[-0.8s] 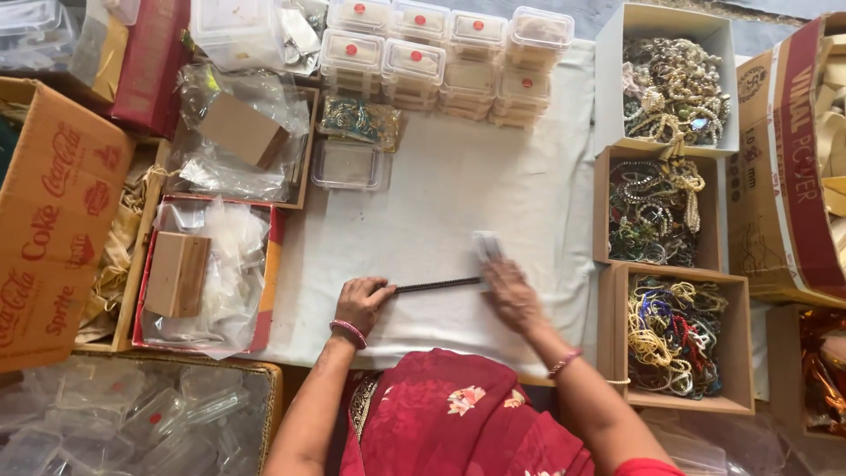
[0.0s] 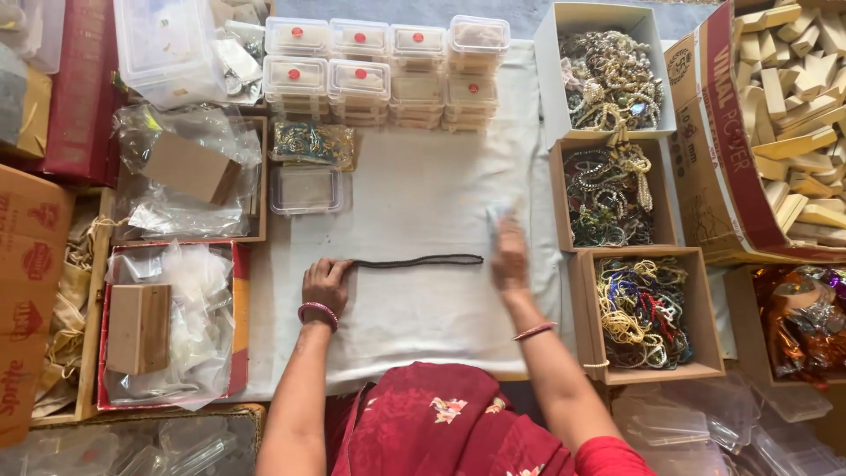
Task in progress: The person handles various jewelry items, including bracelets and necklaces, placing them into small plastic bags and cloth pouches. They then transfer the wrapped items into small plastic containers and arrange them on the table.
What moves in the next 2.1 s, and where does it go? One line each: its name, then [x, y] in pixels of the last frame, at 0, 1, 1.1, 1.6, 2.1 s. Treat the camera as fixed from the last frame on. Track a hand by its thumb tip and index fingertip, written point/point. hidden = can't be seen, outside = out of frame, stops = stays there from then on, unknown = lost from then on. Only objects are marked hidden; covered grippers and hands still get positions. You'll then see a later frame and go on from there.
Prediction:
dark beaded necklace: [416, 260] [419, 269] [420, 259] [414, 277] [424, 272]
white cloth: [500, 222] [507, 257] stops
left hand: [346, 272]/[350, 260] [411, 251]/[415, 236] [417, 261]/[425, 251] [397, 241]/[410, 234] [425, 258]/[426, 274]
right hand: [502, 235]/[497, 214] [432, 254]/[423, 245] [430, 265]/[424, 242] [425, 278]/[427, 272] [433, 267]/[435, 259]

